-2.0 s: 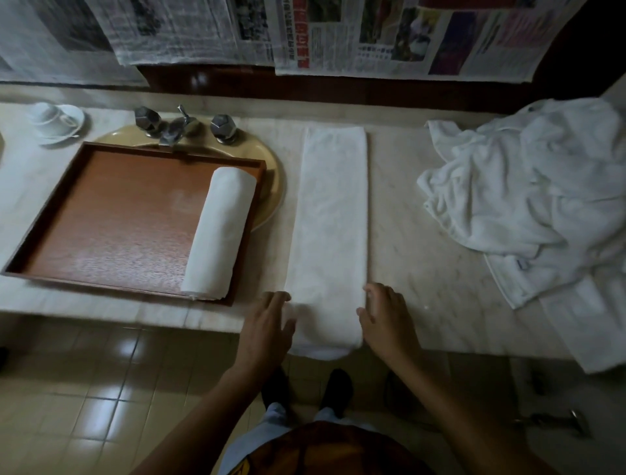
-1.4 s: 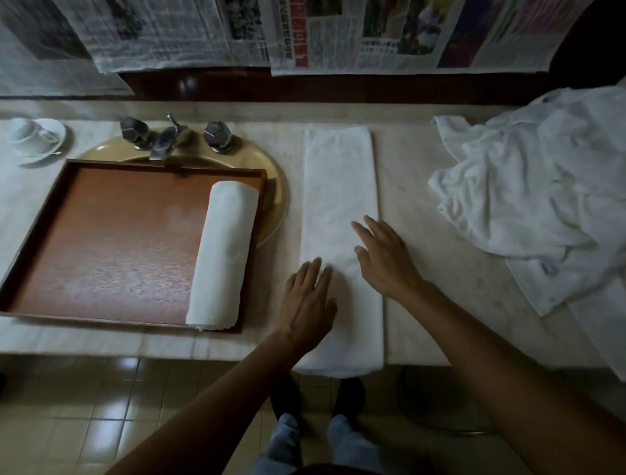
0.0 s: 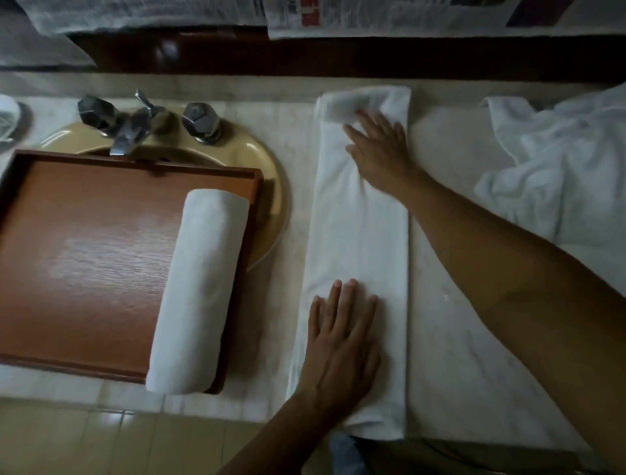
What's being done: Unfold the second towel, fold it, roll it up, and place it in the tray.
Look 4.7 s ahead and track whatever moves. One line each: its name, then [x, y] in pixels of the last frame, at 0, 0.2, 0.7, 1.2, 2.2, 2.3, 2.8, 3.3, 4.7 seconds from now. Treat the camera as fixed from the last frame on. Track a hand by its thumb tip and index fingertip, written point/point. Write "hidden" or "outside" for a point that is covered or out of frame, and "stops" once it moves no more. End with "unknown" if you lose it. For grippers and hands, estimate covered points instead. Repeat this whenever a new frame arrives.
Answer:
white hand towel: [357, 255] [356, 251] [355, 251] [357, 248] [356, 264] [358, 266] [359, 270] stops
left hand: [374, 342]/[370, 295] [372, 344]/[367, 297] [371, 341]/[365, 293] [364, 337]/[359, 292] [310, 449]/[320, 408] [290, 447]/[316, 416] [298, 411]/[298, 400] [300, 405]/[304, 399] [296, 384]/[302, 377]
right hand: [351, 150]/[350, 129] [337, 194]/[333, 169] [337, 149]/[341, 126] [387, 342]/[400, 308] [360, 452]/[358, 408] [379, 441]/[365, 416] [384, 428]/[386, 407] [379, 416]/[387, 407] [386, 401]/[378, 393]

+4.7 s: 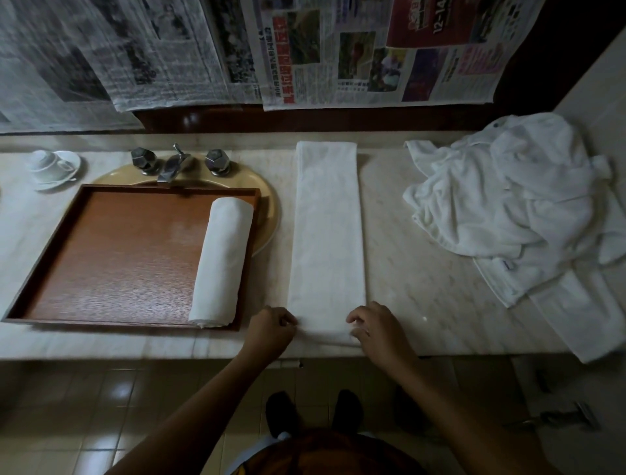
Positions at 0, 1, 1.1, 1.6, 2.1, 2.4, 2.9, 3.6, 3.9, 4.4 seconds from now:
left hand: [291, 322]/[295, 319] [298, 319]/[305, 322] [298, 318]/[304, 318] [300, 355]/[316, 322] [295, 332]/[314, 312] [300, 323]/[310, 317] [306, 343]/[316, 299] [304, 326]/[310, 318] [305, 309]/[309, 309] [310, 338]/[316, 295]
right hand: [355, 331]/[348, 325] [356, 340]/[338, 321] [346, 363]/[328, 338] [348, 337]/[330, 314] [355, 338]/[337, 314] [360, 343]/[342, 321] [344, 334]/[333, 303] [358, 335]/[344, 318] [350, 361]/[335, 320] [339, 328]/[336, 292]

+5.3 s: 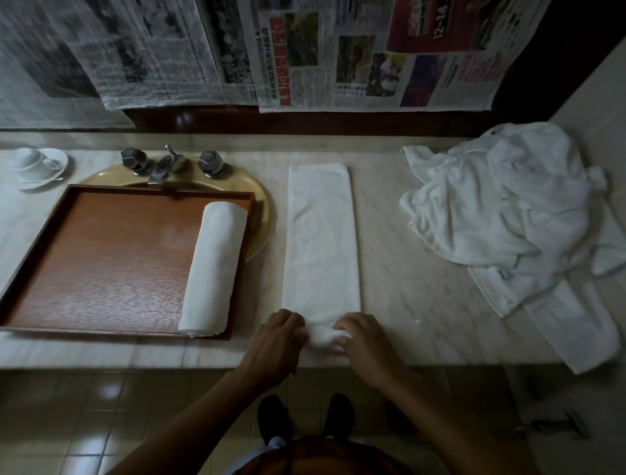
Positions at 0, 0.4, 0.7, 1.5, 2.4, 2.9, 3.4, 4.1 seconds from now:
white hand towel: [321, 257] [323, 251] [322, 249] [321, 266] [322, 257] [323, 280] [324, 273] [323, 288]
left hand: [304, 335]/[303, 338] [306, 325]/[299, 301] [298, 337]/[308, 295] [303, 340]/[299, 323] [307, 330]/[311, 294] [305, 351]/[298, 329] [314, 342]/[308, 309] [306, 354]/[307, 318]
right hand: [338, 340]/[336, 329] [342, 372]/[327, 326] [335, 337]/[328, 301] [340, 334]/[337, 323] [341, 330]/[329, 298] [332, 354]/[336, 330] [343, 362]/[331, 313] [325, 355]/[323, 316]

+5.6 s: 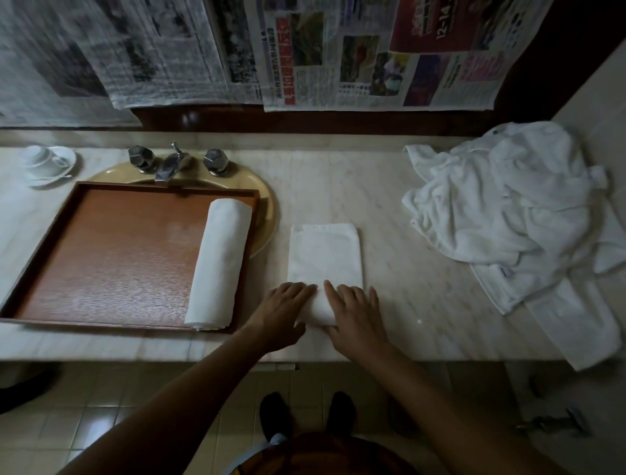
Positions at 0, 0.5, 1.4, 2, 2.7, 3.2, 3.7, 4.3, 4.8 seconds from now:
white hand towel: [325, 277] [326, 310] [326, 292] [327, 322] [330, 309] [323, 291] [324, 300] [316, 290] [206, 265]
left hand: [308, 324]/[313, 284] [311, 359]/[301, 324] [311, 342]/[309, 294] [314, 354]/[313, 306] [314, 302]/[303, 301] [294, 288]/[289, 298] [312, 276]/[310, 281] [288, 283]/[279, 273] [170, 283]/[155, 278]
right hand: [322, 325]/[330, 283] [324, 363]/[334, 324] [330, 330]/[326, 293] [327, 355]/[330, 312] [326, 355]/[321, 315] [327, 314]/[325, 263] [327, 321]/[321, 274] [346, 267]/[342, 263] [217, 213]/[219, 216]

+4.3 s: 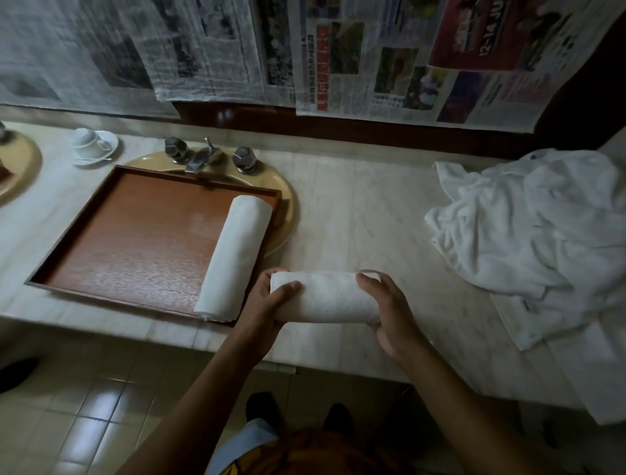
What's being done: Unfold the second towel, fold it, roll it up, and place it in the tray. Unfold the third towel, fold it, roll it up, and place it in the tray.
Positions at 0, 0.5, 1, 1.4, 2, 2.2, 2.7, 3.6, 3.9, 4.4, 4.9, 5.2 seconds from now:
white hand towel: [326, 297] [219, 257] [192, 264] [197, 265] [195, 270] [192, 269] [207, 255] stops
brown wooden tray: [161, 240] [161, 240] [161, 240] [161, 240] [161, 240] [161, 240] [161, 240] [179, 236] [184, 236] [173, 237] stops
long rolled white towel: [234, 258] [234, 258] [234, 258] [234, 258] [232, 258] [234, 258] [247, 261] [249, 238] stops
left hand: [298, 286]/[291, 275] [186, 270]/[173, 264] [182, 282]/[167, 275] [189, 269]/[181, 248] [194, 277]/[200, 239] [192, 273]/[194, 238] [109, 240]/[98, 226] [67, 263]/[66, 263] [84, 260]/[73, 246] [204, 232]/[202, 218] [363, 222]/[367, 210] [416, 227]/[428, 220]
right hand: [358, 278]/[355, 273] [239, 208]/[241, 212] [174, 211]/[197, 213] [201, 208]/[213, 204] [220, 266]/[257, 254] [222, 245]/[267, 235] [235, 205]/[277, 198] [243, 226]/[265, 238] [252, 233]/[269, 238] [325, 253]/[335, 244] [525, 234]/[544, 218] [586, 239]/[618, 230]

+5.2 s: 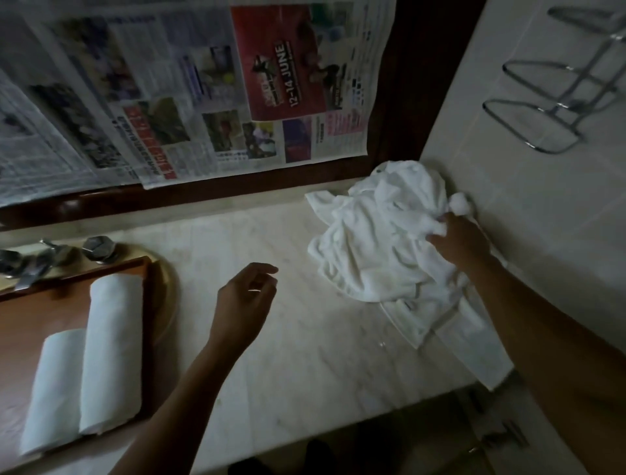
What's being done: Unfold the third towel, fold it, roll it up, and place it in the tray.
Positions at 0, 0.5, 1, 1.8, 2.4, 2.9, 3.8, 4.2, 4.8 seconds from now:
small white towel: [419, 204] [356, 237] [271, 346] [205, 445] outside [234, 427] [192, 436] [182, 448] [248, 462]
left hand: [270, 283]/[279, 273] [283, 246]/[302, 259] [263, 307]/[274, 304] [141, 438]/[158, 425] [109, 425]/[114, 431] [98, 422]/[97, 429] [129, 388]/[144, 397] [82, 408]/[110, 413] [144, 466]/outside
right hand: [426, 235]/[445, 220] [352, 215]/[363, 202] [331, 286]/[317, 311] [192, 421]/[183, 419] outside/[221, 415] [298, 363]/[294, 364] [204, 431]/[214, 435] [202, 450]/[222, 445] [325, 420]/[322, 424]

